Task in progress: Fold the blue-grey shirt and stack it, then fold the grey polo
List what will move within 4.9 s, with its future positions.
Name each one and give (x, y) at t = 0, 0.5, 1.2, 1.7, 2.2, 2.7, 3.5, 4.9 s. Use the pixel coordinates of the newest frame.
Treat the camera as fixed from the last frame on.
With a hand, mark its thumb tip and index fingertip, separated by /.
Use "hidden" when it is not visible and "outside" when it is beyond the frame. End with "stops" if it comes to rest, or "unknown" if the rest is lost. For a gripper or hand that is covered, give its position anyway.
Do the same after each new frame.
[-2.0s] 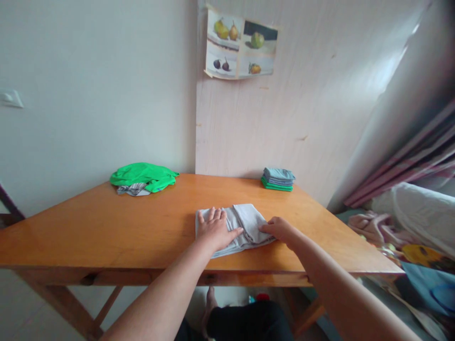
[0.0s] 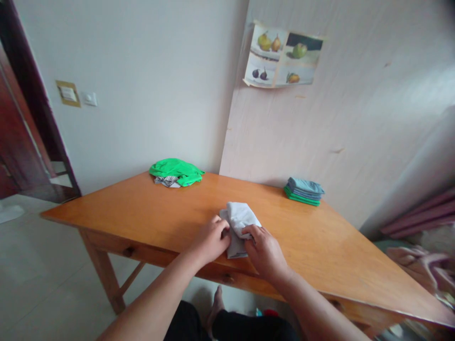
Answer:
light grey polo shirt: (240, 227) (246, 227) (255, 231) (254, 229) (253, 230) (254, 229) (252, 231) (256, 232)
left hand: (227, 235)/(229, 232) (248, 257)/(255, 251) (226, 233)/(231, 231) (227, 232)/(229, 227) (237, 220)/(234, 218) (236, 216)/(238, 212) (232, 218)/(238, 218) (254, 236)/(245, 212)
right hand: (251, 242)/(243, 235) (262, 250)/(253, 248) (275, 253)/(266, 249) (246, 232)/(248, 231) (249, 229)/(251, 230) (250, 240)/(243, 228) (249, 240)/(241, 227) (290, 248)/(286, 250)

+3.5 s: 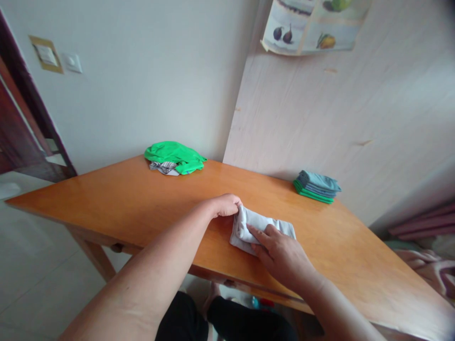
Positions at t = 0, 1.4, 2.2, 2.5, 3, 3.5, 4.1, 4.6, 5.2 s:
left hand: (237, 215)/(243, 215) (263, 240)/(251, 209) (258, 242)/(249, 208) (258, 243)/(250, 208) (261, 245)/(251, 208) (262, 245)/(251, 209) (264, 248)/(252, 209) (264, 242)/(253, 207) (232, 231)/(229, 225)
right hand: (257, 245)/(248, 228) (304, 256)/(299, 257) (289, 230)/(284, 228) (288, 229)/(287, 231) (282, 226)/(290, 235) (279, 243)/(276, 218) (281, 257)/(278, 225) (304, 243)/(294, 230) (252, 260)/(254, 231)

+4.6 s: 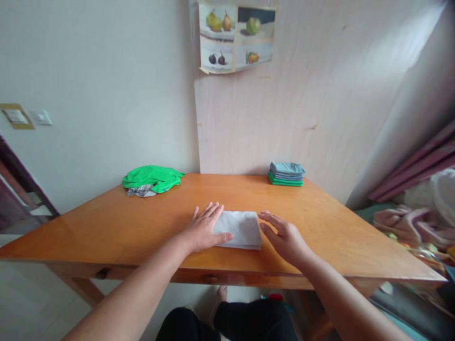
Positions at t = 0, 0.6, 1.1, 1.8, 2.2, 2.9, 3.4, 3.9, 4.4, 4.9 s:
light grey polo shirt: (235, 229) (232, 228) (244, 252) (254, 297) (240, 314) (231, 317) (234, 332) (232, 327) (226, 318) (224, 312)
left hand: (231, 234)/(222, 206) (201, 231)/(201, 228) (212, 276)/(208, 255) (225, 329)/(215, 245) (218, 286)/(213, 264) (214, 300)/(222, 287) (207, 327)/(223, 311) (213, 326)/(222, 288) (214, 292)/(212, 268) (195, 269)/(196, 261)
right hand: (262, 225)/(256, 217) (220, 251)/(221, 227) (238, 273)/(229, 251) (272, 287)/(250, 258) (259, 298)/(259, 263) (249, 310)/(247, 304) (249, 320)/(247, 316) (243, 307)/(243, 273) (238, 333)/(242, 279) (260, 314)/(255, 297)

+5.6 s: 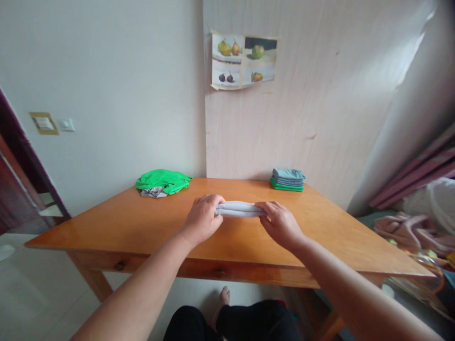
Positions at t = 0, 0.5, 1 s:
light grey polo shirt: (240, 209) (244, 232) (244, 232)
left hand: (217, 216)/(225, 209) (223, 255)/(225, 241) (240, 226)/(242, 216)
right hand: (265, 219)/(256, 210) (270, 251)/(262, 240) (254, 211)/(248, 207)

